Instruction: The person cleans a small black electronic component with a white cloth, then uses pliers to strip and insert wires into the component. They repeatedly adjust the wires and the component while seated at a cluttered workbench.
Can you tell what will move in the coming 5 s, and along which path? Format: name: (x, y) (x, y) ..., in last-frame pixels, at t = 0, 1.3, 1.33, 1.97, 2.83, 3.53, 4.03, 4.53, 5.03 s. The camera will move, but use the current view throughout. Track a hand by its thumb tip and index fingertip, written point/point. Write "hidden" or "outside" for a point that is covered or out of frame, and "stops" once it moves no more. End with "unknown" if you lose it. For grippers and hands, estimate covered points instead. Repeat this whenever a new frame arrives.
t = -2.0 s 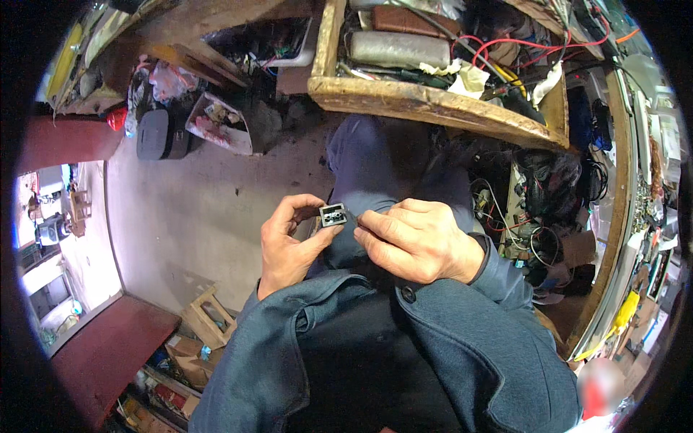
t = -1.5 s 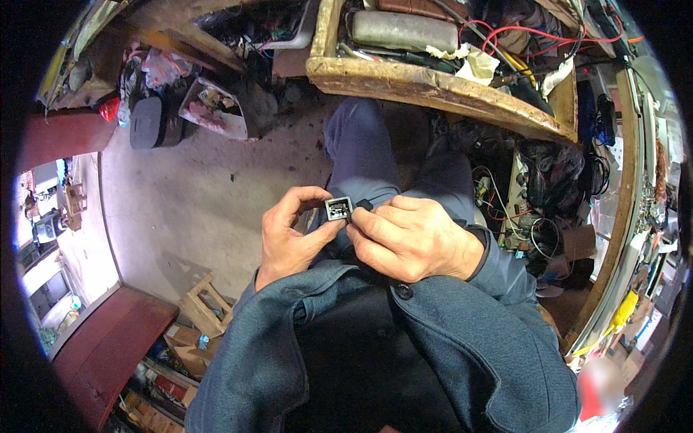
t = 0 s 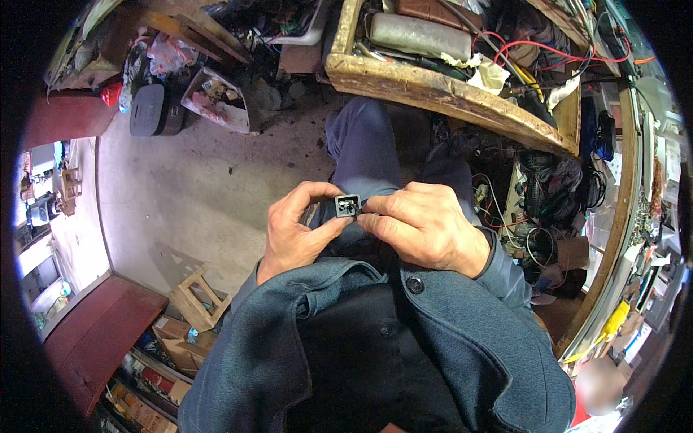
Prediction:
small black switch housing: (346, 206) (346, 205) (346, 205) (347, 197) (372, 171) (386, 155) (376, 155) (373, 159) (362, 148)
metal tweezers: hidden hidden hidden (396, 209) (443, 158) (436, 140) hidden hidden hidden
left hand: (346, 216)/(336, 191) (344, 215)/(337, 191) (344, 215)/(337, 191) (349, 207)/(336, 180) (371, 188)/(365, 149) (389, 174)/(385, 125) (375, 162)/(384, 139) (365, 160)/(377, 143) (348, 152)/(355, 137)
right hand: (382, 231)/(370, 220) (377, 228)/(365, 217) (378, 229)/(366, 218) (387, 213)/(386, 201) (406, 170)/(417, 148) (406, 153)/(425, 140) (398, 168)/(404, 157) (391, 174)/(402, 160) (457, 150)/(466, 112)

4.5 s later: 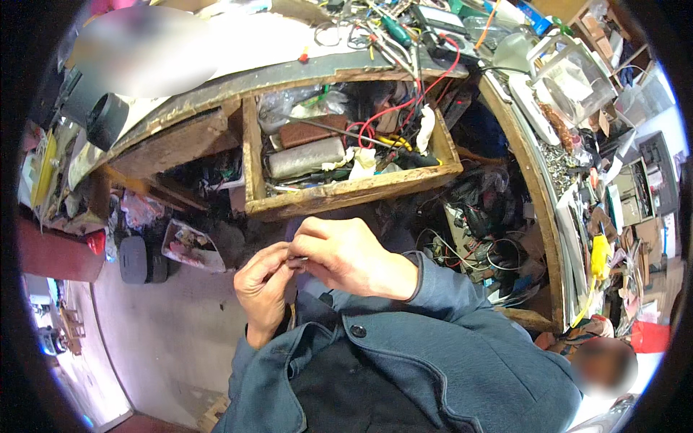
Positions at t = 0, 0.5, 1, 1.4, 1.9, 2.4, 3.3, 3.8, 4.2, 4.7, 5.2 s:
small black switch housing: (295, 261) (285, 257) (216, 245) (183, 230) (217, 214) (234, 215) (267, 258) (273, 270) (276, 271) (272, 268) (277, 267)
metal tweezers: hidden hidden hidden (136, 225) (173, 206) (189, 206) (219, 247) (225, 261) (229, 262) (228, 258) (233, 256)
red and black multimeter probes: (394, 55) (394, 55) (390, 46) (409, 71) (325, 163) (431, 155) (321, 228) (317, 233) (321, 231) (323, 221) (329, 219)
left hand: (291, 263)/(292, 250) (277, 262)/(277, 251) (197, 247)/(199, 236) (164, 238)/(162, 219) (198, 223)/(196, 204) (216, 219)/(214, 203) (239, 254)/(246, 245) (247, 264)/(254, 264) (256, 265)/(256, 265) (251, 259)/(251, 255) (258, 257)/(259, 256)
right hand: (302, 266)/(302, 255) (328, 234)/(314, 211) (415, 74)/(391, 54) (407, 77)/(404, 63) (329, 218)/(298, 182) (427, 157)/(443, 165) (331, 197)/(318, 207) (322, 207)/(314, 215) stops

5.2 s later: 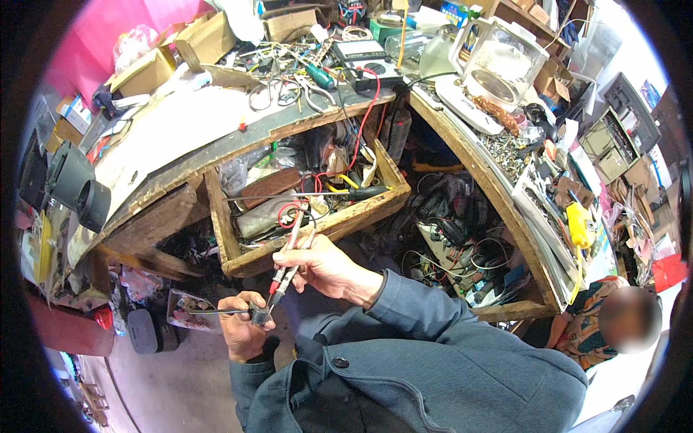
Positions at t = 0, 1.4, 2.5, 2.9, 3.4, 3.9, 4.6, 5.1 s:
small black switch housing: (259, 316) (261, 322) (264, 319) (264, 323) (267, 327) (267, 326) (269, 327) (269, 320)
metal tweezers: (219, 312) (221, 322) (225, 318) (227, 323) (229, 326) (231, 326) (235, 326) (235, 318)
left hand: (239, 310)/(241, 309) (242, 324)/(246, 318) (249, 316)/(253, 320) (247, 323)/(251, 319) (251, 323)/(254, 327) (252, 324)/(252, 318) (256, 324)/(256, 320) (253, 317)/(252, 308)
right hand: (278, 255)/(281, 261) (273, 267)/(278, 270) (279, 255)/(283, 259) (274, 264)/(277, 265) (273, 272)/(275, 272) (272, 272)/(274, 273) (272, 274)/(275, 276) (278, 254)/(282, 261)

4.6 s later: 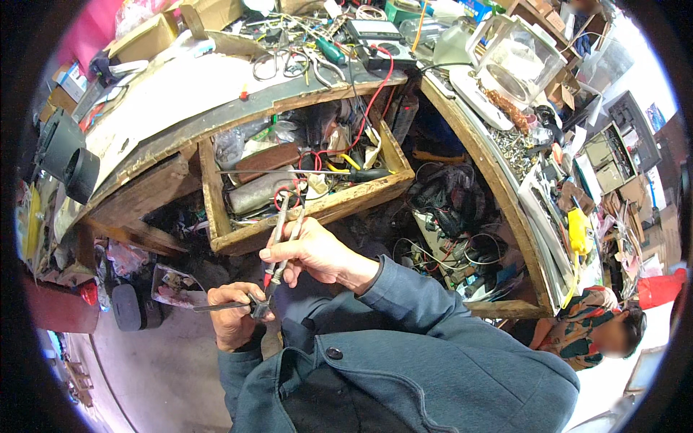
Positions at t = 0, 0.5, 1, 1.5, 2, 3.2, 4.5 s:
small black switch housing: (259, 309) (259, 302) (250, 175) (254, 175) (258, 177) (255, 170) (246, 172)
metal tweezers: (222, 306) (223, 298) (232, 223) (249, 154) (275, 74) hidden hidden
red and black multimeter probes: (279, 254) (283, 242) (305, 141) hidden hidden hidden hidden
small red rocker button: (244, 95) (244, 95) (244, 95) (244, 95) (244, 95) hidden (247, 166)
left hand: (245, 306)/(245, 300) (243, 298)/(242, 288) (240, 173)/(244, 166) (251, 174)/(256, 167) (251, 173)/(251, 163) (256, 181)/(249, 162) (253, 184)/(234, 161)
right hand: (265, 252)/(268, 254) (273, 231)/(277, 238) (320, 147)/(332, 133) (248, 163)/(252, 153) (275, 88)/(278, 83) (252, 95)/(256, 85) (253, 174)/(252, 160)

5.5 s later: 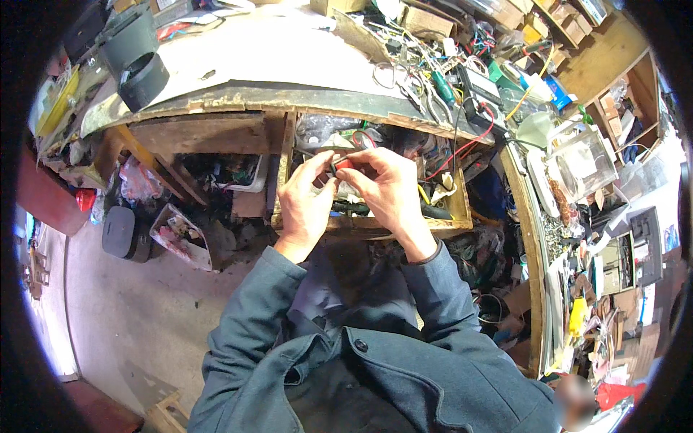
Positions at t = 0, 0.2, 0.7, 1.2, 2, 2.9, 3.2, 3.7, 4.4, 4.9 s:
small black switch housing: (332, 169) (334, 170) (334, 169) (335, 173) (350, 182) (336, 179) (336, 181) (333, 176) hidden hidden
small red rocker button: (340, 163) (343, 162) (339, 164) (341, 170) (346, 176) (339, 176) (337, 178) (338, 173) hidden hidden
left hand: (335, 181)/(330, 152) (336, 181)/(331, 150) (337, 180)/(329, 152) (337, 182)/(335, 157) (342, 184)/(341, 166) (332, 167)/(335, 163) (332, 171)/(335, 165) stops
right hand: (342, 173)/(349, 163) (344, 170)/(348, 162) (343, 170)/(348, 162) (350, 160)/(347, 156) (351, 166)/(351, 165) (344, 167)/(341, 162) (340, 170)/(339, 165) (344, 166)/(339, 162) (336, 171)/(335, 169) (335, 170)/(336, 168)

